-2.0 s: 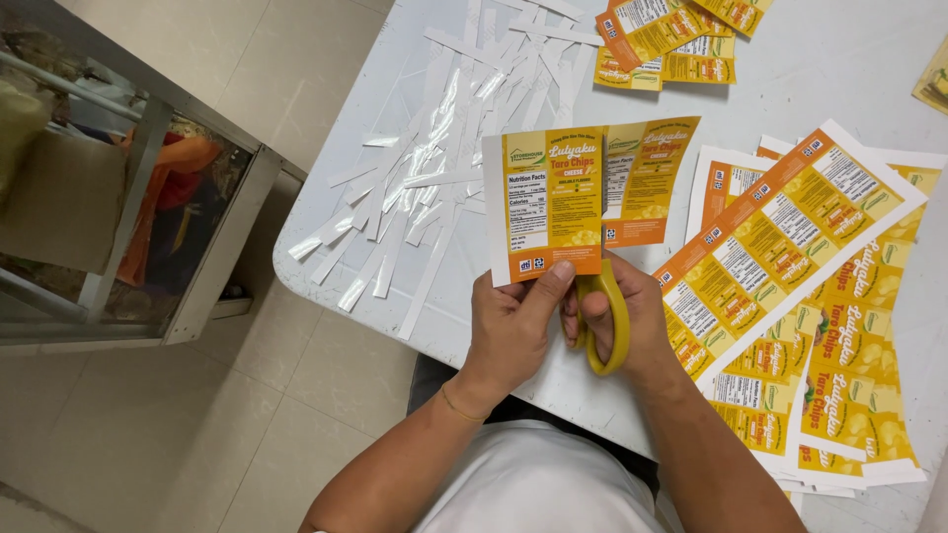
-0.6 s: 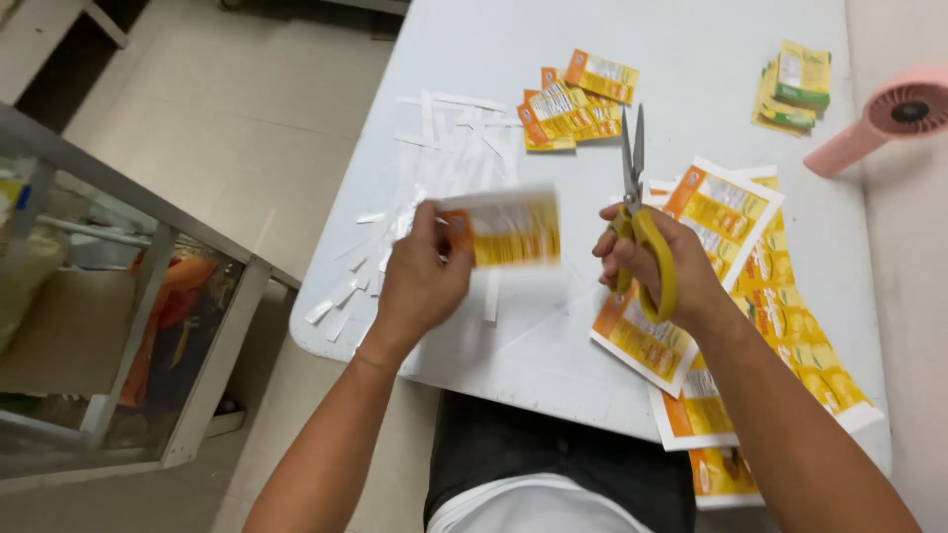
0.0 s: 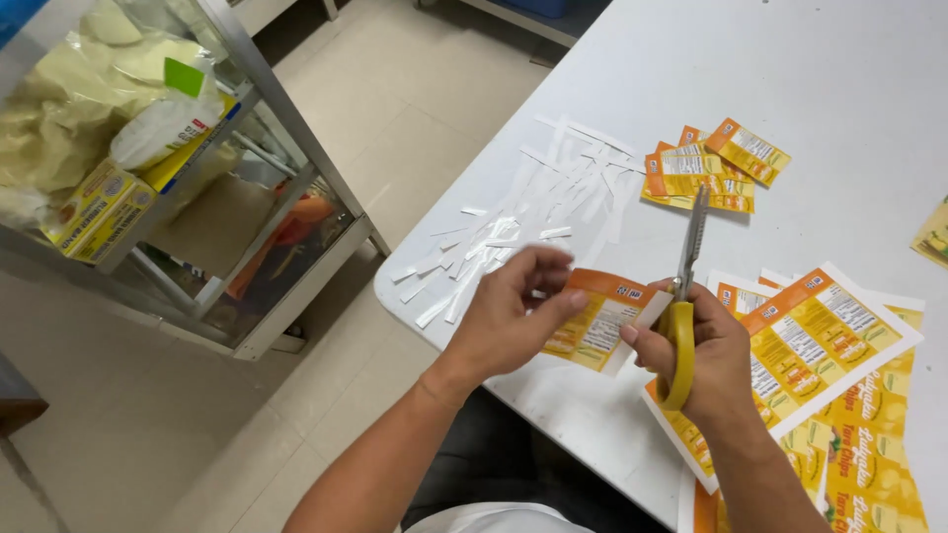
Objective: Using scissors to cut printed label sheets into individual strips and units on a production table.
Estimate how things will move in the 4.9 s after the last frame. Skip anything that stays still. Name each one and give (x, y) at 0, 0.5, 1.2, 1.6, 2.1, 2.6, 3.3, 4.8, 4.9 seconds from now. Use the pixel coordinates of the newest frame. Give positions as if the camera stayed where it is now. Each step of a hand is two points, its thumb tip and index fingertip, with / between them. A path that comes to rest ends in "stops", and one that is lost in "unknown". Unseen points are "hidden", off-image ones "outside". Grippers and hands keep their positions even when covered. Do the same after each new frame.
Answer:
yellow-handled scissors: (683, 303) (642, 332) (596, 379) (598, 351) (585, 347) stops
single yellow taro chips label: (600, 320) (557, 275) (542, 227) (561, 243) (549, 244) (549, 245) (548, 246) (552, 265) (551, 266)
left hand: (580, 303)/(571, 265) (541, 289)/(546, 292) (539, 252)/(544, 250) (552, 259)/(555, 268) (540, 262)/(548, 269) (542, 262)/(549, 273) (542, 263)/(549, 272) (548, 279)/(557, 289) (548, 279)/(556, 289)
right hand: (629, 337)/(651, 296) (639, 342)/(611, 325) (595, 396)/(565, 376) (595, 371)/(566, 350) (585, 365)/(553, 348) (586, 370)/(554, 351) (577, 372)/(556, 353) stops

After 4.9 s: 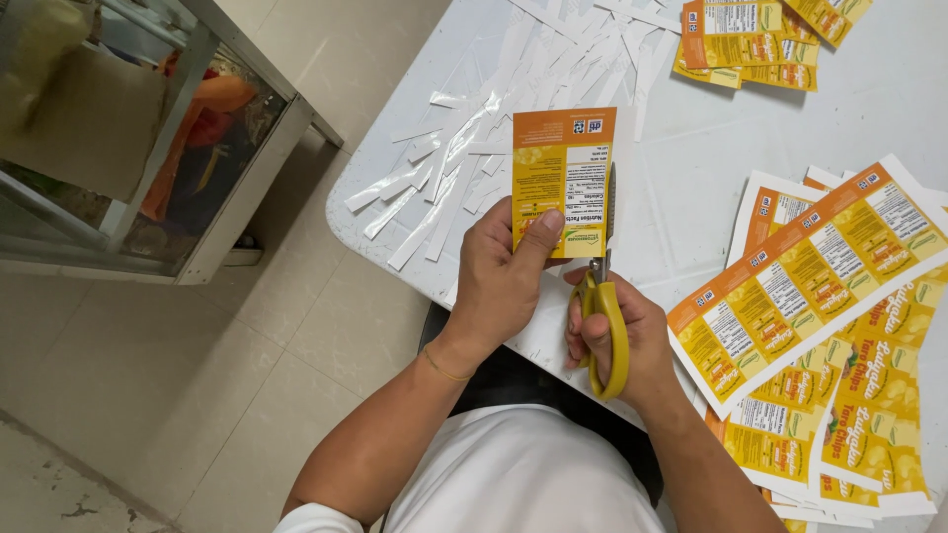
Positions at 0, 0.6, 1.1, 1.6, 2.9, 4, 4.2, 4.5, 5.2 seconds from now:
yellow-handled scissors: (601, 284) (609, 285) (604, 286) (596, 271) (888, 451) (655, 331) (658, 314) stops
single yellow taro chips label: (564, 184) (564, 207) (562, 209) (549, 215) (734, 36) stops
strip of four taro chips labels: (809, 281) (809, 281) (809, 281) (809, 281) (859, 276) (461, 151) (450, 158) (446, 164) (446, 178)
left hand: (560, 204)/(567, 211) (563, 224)/(570, 233) (563, 225)/(568, 233) (549, 231)/(554, 239) (748, 286)/(730, 245) (548, 198)/(537, 165) (538, 209)/(528, 169) (532, 217)/(524, 179) (533, 227)/(522, 184)
right hand: (589, 322)/(563, 285) (602, 313)/(566, 313) (585, 318)/(572, 323) (578, 292)/(566, 306) (870, 452)/(833, 421) (670, 381)/(606, 310) (666, 366)/(610, 296) (665, 359)/(607, 289) (671, 365)/(605, 290)

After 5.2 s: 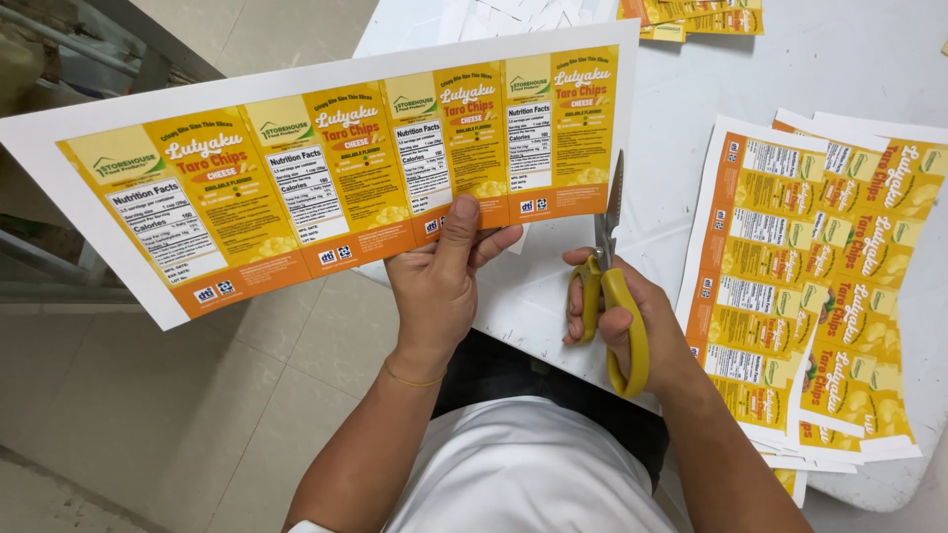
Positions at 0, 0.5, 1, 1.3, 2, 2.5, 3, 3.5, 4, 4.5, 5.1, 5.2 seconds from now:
yellow-handled scissors: (607, 271) (607, 272) (604, 270) (604, 269) (613, 270) (621, 270) (620, 268) (634, 279) (635, 276) (638, 269) (638, 256) (638, 253)
strip of four taro chips labels: (360, 158) (359, 161) (361, 158) (361, 156) (386, 176) (396, 201) (397, 201) (421, 222) (420, 225) (428, 243) (569, 131) (578, 127)
left hand: (465, 201)/(455, 162) (465, 202)/(456, 166) (462, 203)/(454, 166) (463, 204)/(455, 168) (473, 210)/(468, 178) (482, 230)/(481, 198) (483, 228)/(482, 196) (492, 251)/(491, 215) (493, 257)/(487, 221) (496, 267)/(494, 229) (510, 243)/(493, 192) (511, 240)/(488, 189)
right hand: (620, 321)/(563, 260) (616, 321)/(563, 262) (607, 321)/(563, 267) (597, 319)/(564, 268) (617, 319)/(565, 269) (614, 316)/(576, 277) (604, 312)/(577, 278) (632, 309)/(585, 307) (619, 309)/(591, 307) (619, 309)/(599, 303) (590, 299)/(610, 258) (590, 295)/(610, 256)

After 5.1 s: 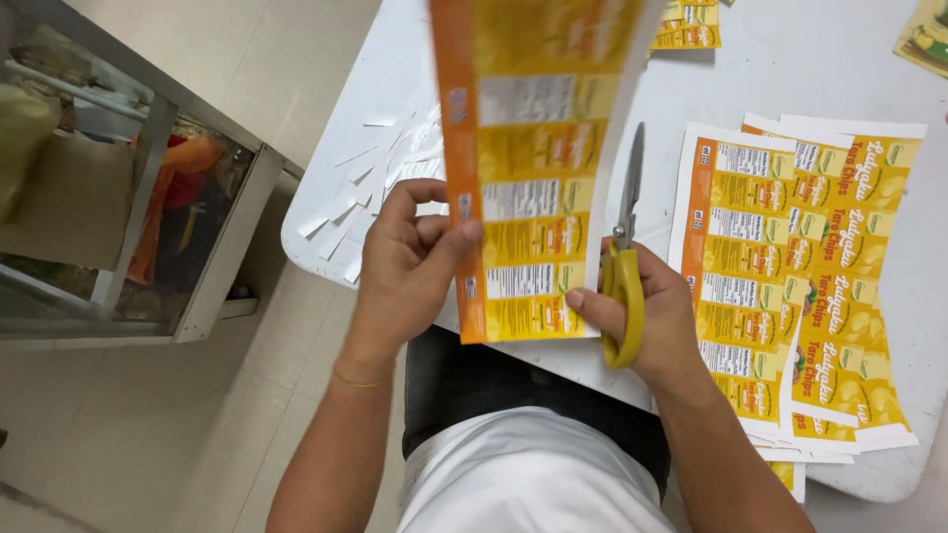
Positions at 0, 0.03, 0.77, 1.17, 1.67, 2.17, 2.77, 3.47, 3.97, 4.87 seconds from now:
yellow-handled scissors: (622, 255) (623, 251) (591, 314) (592, 298) (590, 299) (590, 299) (587, 299) (587, 299) (589, 299) (596, 297)
strip of four taro chips labels: (536, 133) (544, 129) (504, 75) (511, 92) (509, 96) (505, 97) (502, 98) (500, 100) (496, 101) (511, 85)
left hand: (492, 242)/(475, 196) (493, 240)/(471, 194) (457, 162)/(439, 116) (466, 173)/(446, 128) (464, 176)/(448, 137) (463, 177)/(446, 141) (460, 176)/(447, 141) (460, 176)/(445, 144) (460, 178)/(444, 144) (473, 193)/(457, 159)
right hand: (578, 297)/(597, 258) (578, 294)/(597, 256) (605, 364)/(550, 303) (605, 345)/(551, 289) (605, 345)/(548, 290) (604, 345)/(550, 289) (601, 344)/(548, 289) (597, 345)/(549, 290) (590, 343)/(553, 293) (598, 339)/(552, 291)

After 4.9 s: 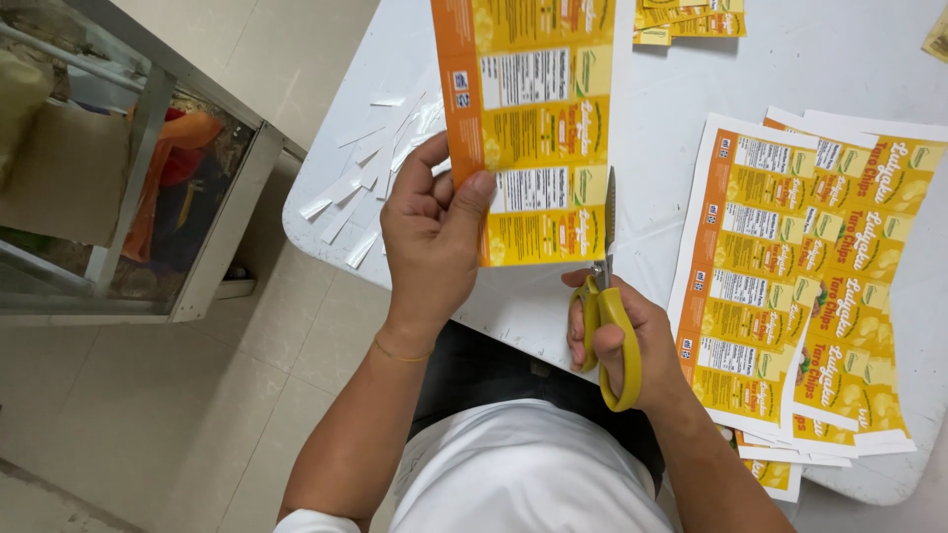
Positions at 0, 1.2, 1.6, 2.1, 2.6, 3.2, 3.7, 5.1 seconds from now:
yellow-handled scissors: (607, 292) (613, 291) (608, 293) (608, 293) (607, 291) (620, 295) stops
strip of four taro chips labels: (533, 67) (544, 83) (532, 81) (530, 82) (530, 83) (546, 114) (546, 114) (551, 165)
left hand: (487, 180)/(471, 143) (496, 194)/(487, 157) (488, 200)/(479, 161) (491, 202)/(483, 166) (490, 202)/(482, 167) (502, 227)/(492, 190) (503, 225)/(493, 188) (537, 178)/(540, 149)
right hand: (609, 336)/(561, 284) (609, 330)/(564, 298) (609, 337)/(560, 294) (600, 337)/(564, 299) (591, 337)/(568, 298) (602, 325)/(576, 326) (592, 328)/(581, 327) (586, 336)/(582, 305)

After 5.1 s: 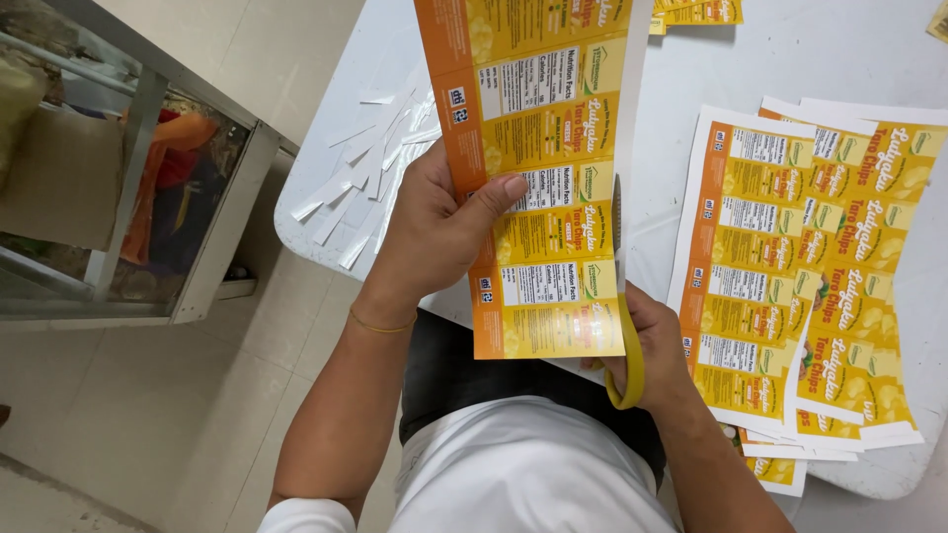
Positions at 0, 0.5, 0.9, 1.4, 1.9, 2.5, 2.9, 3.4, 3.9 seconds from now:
strip of four taro chips labels: (539, 166) (538, 168) (550, 191) (551, 199) (553, 208) (561, 228) (557, 229) (567, 256) (567, 258)
left hand: (525, 179)/(528, 149) (523, 181)/(527, 151) (537, 202)/(544, 178) (540, 209)/(546, 186) (542, 216)/(550, 194) (548, 238)/(554, 218) (551, 239)/(558, 223) (554, 264)/(562, 250) (557, 269)/(562, 252)
right hand: (583, 337)/(578, 305) (578, 333)/(578, 300) (585, 328)/(579, 292) (586, 339)/(586, 295) (589, 323)/(579, 296) (594, 328)/(587, 301) (583, 331)/(584, 298) (598, 319)/(586, 292) (584, 332)/(588, 289)

